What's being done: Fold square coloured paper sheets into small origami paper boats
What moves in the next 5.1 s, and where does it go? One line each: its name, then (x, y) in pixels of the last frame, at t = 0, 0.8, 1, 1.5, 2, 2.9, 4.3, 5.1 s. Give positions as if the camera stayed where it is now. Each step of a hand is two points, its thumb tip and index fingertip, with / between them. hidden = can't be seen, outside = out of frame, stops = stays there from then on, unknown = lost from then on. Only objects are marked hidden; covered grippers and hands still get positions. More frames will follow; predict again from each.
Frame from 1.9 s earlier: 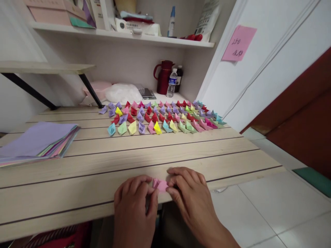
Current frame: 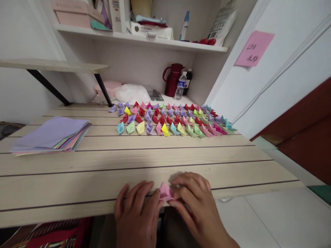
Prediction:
pink folded origami paper: (165, 193) (163, 189) (162, 188) (165, 190) (163, 187) (163, 188) (180, 174) (160, 157)
left hand: (153, 204)/(161, 193) (153, 201)/(160, 188) (147, 208)/(164, 190) (143, 213)/(162, 190) (146, 214)/(160, 194) (142, 218)/(154, 197) (144, 165)/(139, 150) (156, 155)/(155, 164)
right hand: (173, 197)/(174, 199) (168, 189)/(170, 191) (168, 188)/(169, 191) (185, 198)/(179, 182) (175, 211)/(163, 194) (173, 208)/(159, 195) (181, 172)/(183, 168) (170, 150)/(165, 149)

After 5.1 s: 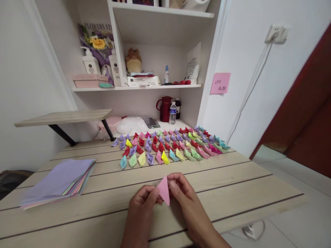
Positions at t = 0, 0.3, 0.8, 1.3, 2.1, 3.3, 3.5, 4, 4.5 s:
pink folded origami paper: (163, 190) (159, 191) (162, 197) (163, 200) (168, 196) (161, 198) (162, 201) (166, 197) (161, 204)
left hand: (159, 189)/(160, 198) (157, 188)/(160, 195) (160, 192)/(165, 196) (162, 191)/(169, 201) (162, 191)/(164, 191) (164, 205)/(159, 185) (163, 206)/(157, 185) (166, 197)/(163, 191) (158, 192)/(158, 202)
right hand: (170, 182)/(167, 182) (170, 192)/(163, 178) (166, 200)/(161, 180) (164, 203)/(159, 186) (166, 195)/(173, 199) (161, 201)/(161, 188) (161, 201)/(161, 198) (167, 195)/(166, 198) (164, 195)/(163, 182)

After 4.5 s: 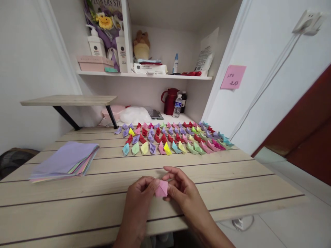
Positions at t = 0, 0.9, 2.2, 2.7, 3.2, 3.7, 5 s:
pink folded origami paper: (162, 189) (159, 183) (162, 188) (171, 190) (162, 177) stops
left hand: (160, 179)/(159, 188) (156, 177)/(155, 184) (159, 180)/(156, 191) (167, 192)/(169, 186) (157, 177)/(157, 186) (159, 178)/(159, 184) (164, 182)/(162, 186)
right hand: (166, 181)/(165, 170) (158, 187)/(161, 194) (164, 188)/(171, 199) (175, 188)/(173, 199) (175, 171)/(168, 170) (164, 182)/(170, 192) (164, 176)/(167, 190)

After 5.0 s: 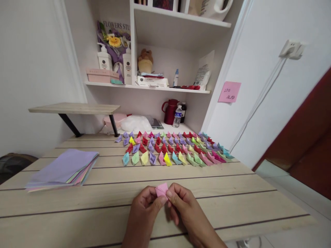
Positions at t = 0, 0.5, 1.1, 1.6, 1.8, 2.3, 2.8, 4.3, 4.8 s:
pink folded origami paper: (162, 191) (171, 197) (180, 195) (182, 193) (182, 191) (176, 198) (170, 196) (166, 198) (166, 199)
left hand: (166, 196)/(163, 200) (169, 201)/(168, 205) (164, 195)/(160, 195) (168, 200)/(169, 198) (169, 198)/(170, 196) (172, 195)/(172, 216) (171, 192)/(168, 206) (165, 190)/(158, 209) (166, 193)/(159, 211)
right hand: (165, 189)/(169, 204) (180, 200)/(177, 184) (184, 188)/(182, 194) (187, 186)/(184, 187) (186, 185)/(183, 186) (181, 190)/(178, 191) (180, 194)/(173, 193) (172, 204)/(172, 179) (172, 203)/(171, 178)

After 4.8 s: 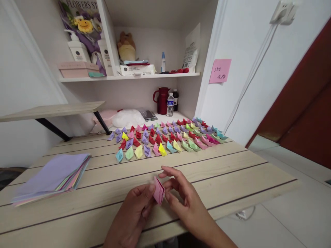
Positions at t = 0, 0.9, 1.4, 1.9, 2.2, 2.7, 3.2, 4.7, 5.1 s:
pink folded origami paper: (158, 191) (160, 190) (165, 191) (164, 192) (162, 193) (162, 189) (164, 192) (164, 191) (169, 191)
left hand: (157, 186)/(153, 204) (156, 185)/(149, 209) (158, 190)/(149, 173) (161, 189)/(159, 188) (158, 189)/(159, 195) (158, 191)/(162, 193) (159, 194)/(164, 197) (160, 192)/(163, 193) (162, 196)/(167, 197)
right hand: (165, 194)/(162, 170) (162, 196)/(161, 185) (168, 183)/(166, 185) (165, 186)/(165, 189) (165, 185)/(164, 189) (165, 190)/(162, 180) (169, 190)/(167, 198) (168, 199)/(158, 180) (171, 198)/(160, 187)

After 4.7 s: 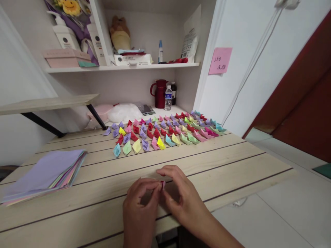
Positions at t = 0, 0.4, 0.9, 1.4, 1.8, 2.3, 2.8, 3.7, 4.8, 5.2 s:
pink folded origami paper: (163, 185) (168, 185) (169, 186) (167, 187) (167, 185) (165, 185) (161, 189) (164, 184) (159, 202) (156, 197)
left hand: (159, 186)/(162, 187) (161, 190)/(166, 191) (163, 194)/(171, 193) (159, 195)/(169, 194) (159, 198)/(169, 198) (159, 194)/(166, 189) (157, 191)/(163, 191) (159, 193)/(167, 191) (152, 196)/(159, 196) (146, 195)/(143, 187)
right hand: (167, 193)/(157, 175) (170, 192)/(159, 181) (170, 186)/(165, 186) (176, 190)/(167, 192) (173, 190)/(166, 178) (172, 187)/(165, 182) (169, 188)/(162, 193) (166, 184)/(164, 178) (163, 198)/(158, 197) (163, 192)/(159, 195)

